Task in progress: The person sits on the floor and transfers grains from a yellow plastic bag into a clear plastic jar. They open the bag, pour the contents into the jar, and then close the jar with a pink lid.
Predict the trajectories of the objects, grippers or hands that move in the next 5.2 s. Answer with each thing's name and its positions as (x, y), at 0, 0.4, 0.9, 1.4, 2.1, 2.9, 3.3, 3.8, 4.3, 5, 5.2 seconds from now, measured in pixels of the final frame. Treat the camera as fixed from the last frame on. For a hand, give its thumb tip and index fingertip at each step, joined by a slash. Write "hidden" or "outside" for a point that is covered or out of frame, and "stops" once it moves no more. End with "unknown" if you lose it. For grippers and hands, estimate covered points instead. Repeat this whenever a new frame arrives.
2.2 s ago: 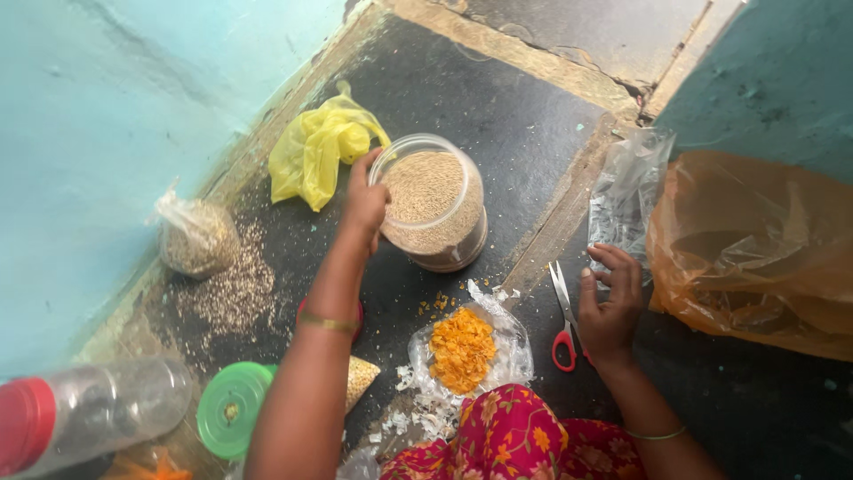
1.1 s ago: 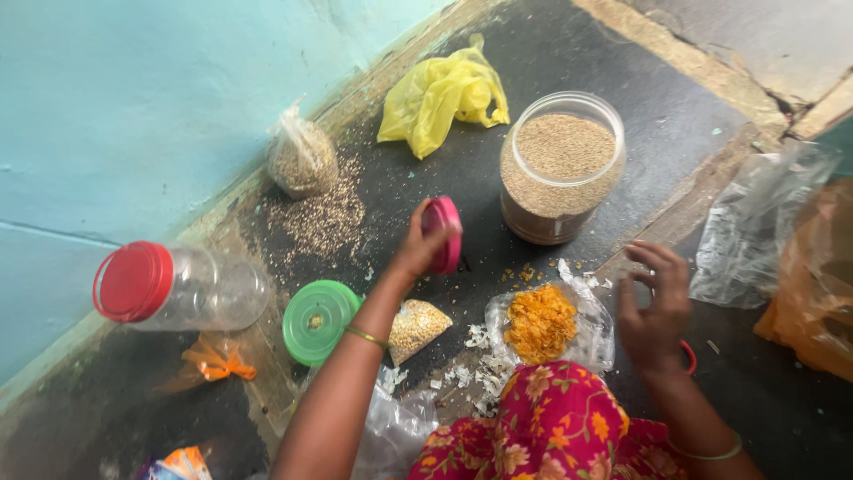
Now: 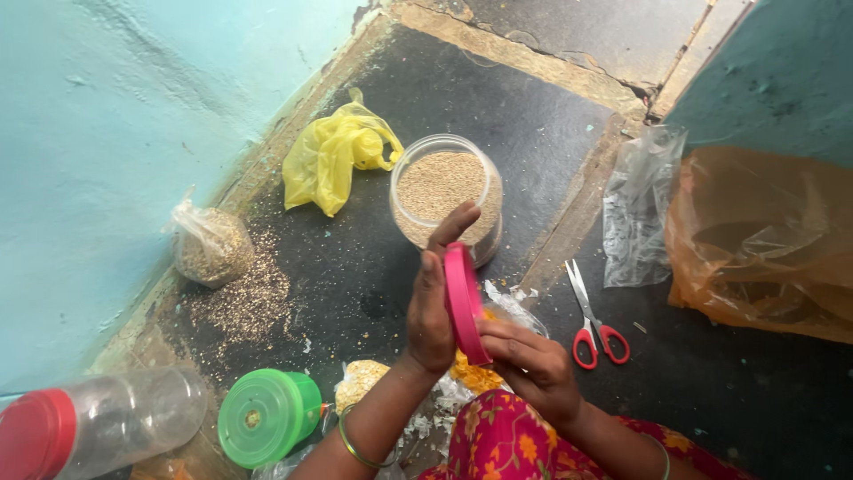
pink jar lid: (464, 303) (496, 272) (464, 238) (427, 172) (431, 177) (443, 177) (446, 173) (440, 172) (429, 182) stops
left hand: (429, 256)/(467, 213) (464, 258)/(458, 223) (497, 285)/(462, 190) (454, 216)/(417, 137) (438, 237)/(448, 143) (426, 230)/(486, 141) (457, 229)/(466, 125) (438, 242)/(486, 150) (441, 240)/(466, 144) (467, 205)/(440, 125) (447, 235)/(460, 147)
right hand: (489, 360)/(480, 343) (556, 290)/(531, 285) (561, 277)/(534, 262) (597, 262)/(572, 248) (585, 266)/(567, 250) (557, 279)/(551, 256) (557, 276)/(552, 254) stops

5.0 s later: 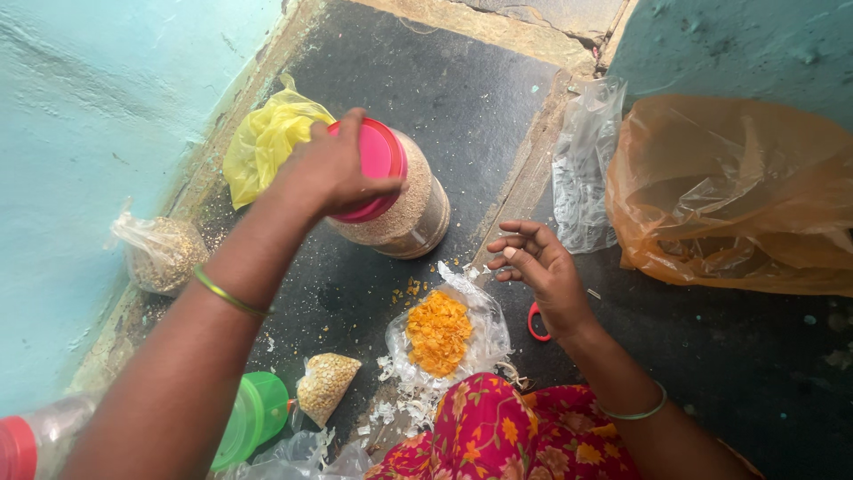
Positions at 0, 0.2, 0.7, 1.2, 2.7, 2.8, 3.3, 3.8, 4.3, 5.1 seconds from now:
pink jar lid: (363, 169) (362, 175) (355, 177) (347, 170) (370, 167) (371, 166) (400, 172) (361, 206) (362, 207) (402, 155)
clear plastic jar of grains: (393, 201) (393, 201) (393, 201) (393, 201) (362, 221) (362, 221) (387, 231) (364, 250) (367, 250) (402, 195)
left hand: (406, 193)/(368, 108) (389, 228)/(393, 131) (403, 186)/(375, 115) (401, 209)/(414, 164) (417, 173)/(385, 121) (420, 182)/(395, 124) (440, 209)/(439, 149) (373, 246)/(312, 186) (422, 251)/(321, 192) (413, 253)/(321, 198)
right hand: (509, 250)/(504, 227) (508, 250)/(503, 228) (506, 251)/(499, 228) (504, 251)/(496, 230) (364, 231)/(427, 165) (360, 240)/(425, 167) (384, 252)/(451, 189) (361, 257)/(326, 182) (352, 251)/(315, 197) (456, 140)/(453, 101)

